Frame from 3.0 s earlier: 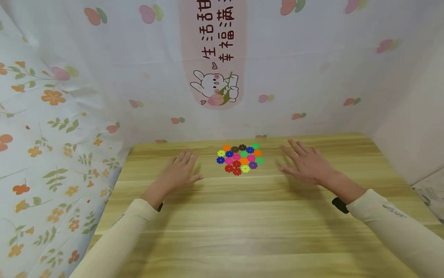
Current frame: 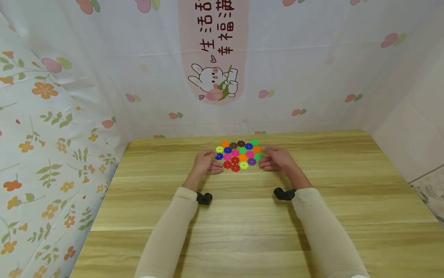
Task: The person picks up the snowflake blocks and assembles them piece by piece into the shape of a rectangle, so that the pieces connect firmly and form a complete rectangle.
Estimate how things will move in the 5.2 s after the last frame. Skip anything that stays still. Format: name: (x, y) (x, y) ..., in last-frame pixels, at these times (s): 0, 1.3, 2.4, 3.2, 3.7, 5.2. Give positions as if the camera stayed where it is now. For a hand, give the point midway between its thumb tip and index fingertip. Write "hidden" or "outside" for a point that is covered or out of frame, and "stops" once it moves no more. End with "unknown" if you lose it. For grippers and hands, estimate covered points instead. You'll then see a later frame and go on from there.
blue snowflake block: (219, 157) (219, 157) (219, 157) (220, 158) (225, 156) (235, 160)
green snowflake block: (258, 157) (258, 157) (259, 157) (259, 158) (257, 157) (244, 158)
left hand: (218, 152) (220, 155) (222, 158) (224, 159) (228, 159) (238, 164)
right hand: (266, 148) (261, 157) (263, 158) (262, 160) (261, 159) (249, 162)

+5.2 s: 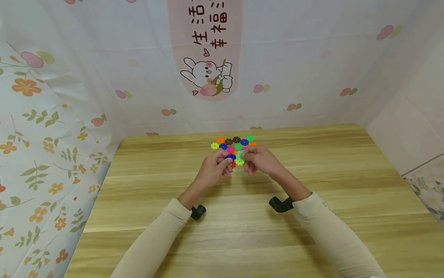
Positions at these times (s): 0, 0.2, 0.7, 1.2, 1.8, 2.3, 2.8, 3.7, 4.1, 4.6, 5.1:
blue snowflake block: (230, 158) (230, 158) (229, 158) (231, 160) (225, 157) (219, 156) (218, 157) (220, 161) stops
green snowflake block: (240, 155) (239, 155) (238, 157) (238, 159) (233, 157) (226, 155) (225, 156) stops
left hand: (234, 161) (234, 161) (233, 162) (234, 163) (229, 162) (223, 160) (221, 162) stops
right hand: (245, 159) (244, 160) (243, 159) (242, 160) (242, 157) (251, 147) (252, 150) (250, 158) (250, 158) (250, 158) (251, 162)

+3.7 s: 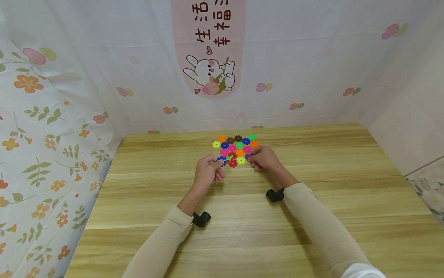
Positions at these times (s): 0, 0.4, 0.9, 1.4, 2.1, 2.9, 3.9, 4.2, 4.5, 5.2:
blue snowflake block: (222, 160) (222, 160) (222, 161) (220, 160) (220, 159) (222, 161) (222, 162) (223, 165) (221, 171) (214, 175)
green snowflake block: (228, 158) (228, 158) (229, 158) (227, 158) (226, 157) (229, 158) (229, 160) (229, 162) (227, 165) (223, 171)
purple snowflake block: (248, 156) (249, 156) (249, 157) (251, 156) (246, 155) (238, 156) (235, 159) (235, 160) (232, 163) (223, 161)
right hand: (252, 157) (252, 157) (251, 157) (253, 161) (249, 157) (242, 158) (239, 160) (240, 161) (237, 165) (236, 157)

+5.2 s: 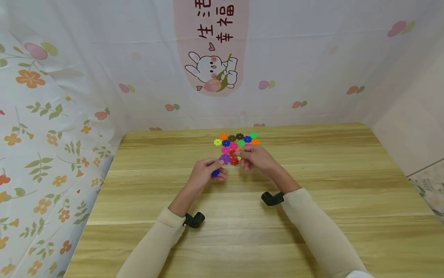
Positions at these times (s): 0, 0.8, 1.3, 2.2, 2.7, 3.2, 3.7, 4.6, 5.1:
blue snowflake block: (215, 173) (218, 184) (218, 184) (216, 184) (215, 179) (214, 178) (215, 177) (216, 178) (214, 184)
green snowflake block: (224, 169) (220, 176) (220, 176) (220, 177) (220, 172) (221, 172) (222, 173) (223, 173) (219, 179)
purple snowflake block: (225, 159) (222, 168) (221, 169) (223, 170) (221, 165) (223, 165) (226, 166) (227, 167) (224, 172)
left hand: (227, 162) (226, 173) (226, 173) (226, 176) (223, 173) (223, 173) (225, 173) (228, 172) (229, 170)
right hand: (238, 155) (236, 160) (236, 163) (239, 163) (236, 161) (232, 159) (233, 161) (233, 163) (232, 165)

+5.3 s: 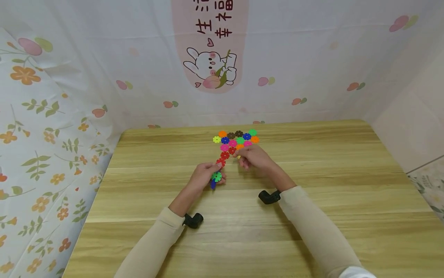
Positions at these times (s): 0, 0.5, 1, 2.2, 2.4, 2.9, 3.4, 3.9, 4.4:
yellow snowflake block: (239, 157) (239, 157) (241, 156) (239, 155) (237, 154) (233, 157) (231, 159) (230, 162) (230, 164)
right hand: (237, 155) (246, 150) (244, 156) (243, 158) (240, 158) (237, 158) (235, 161) stops

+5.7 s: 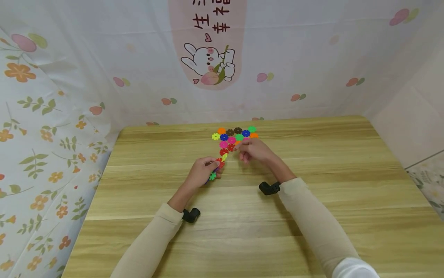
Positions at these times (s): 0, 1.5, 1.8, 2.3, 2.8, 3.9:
pink snowflake block: hidden (246, 142) (247, 144) (247, 147) (245, 150) (234, 156)
right hand: (238, 149) (247, 141) (249, 144) (248, 152) (247, 150) (239, 156)

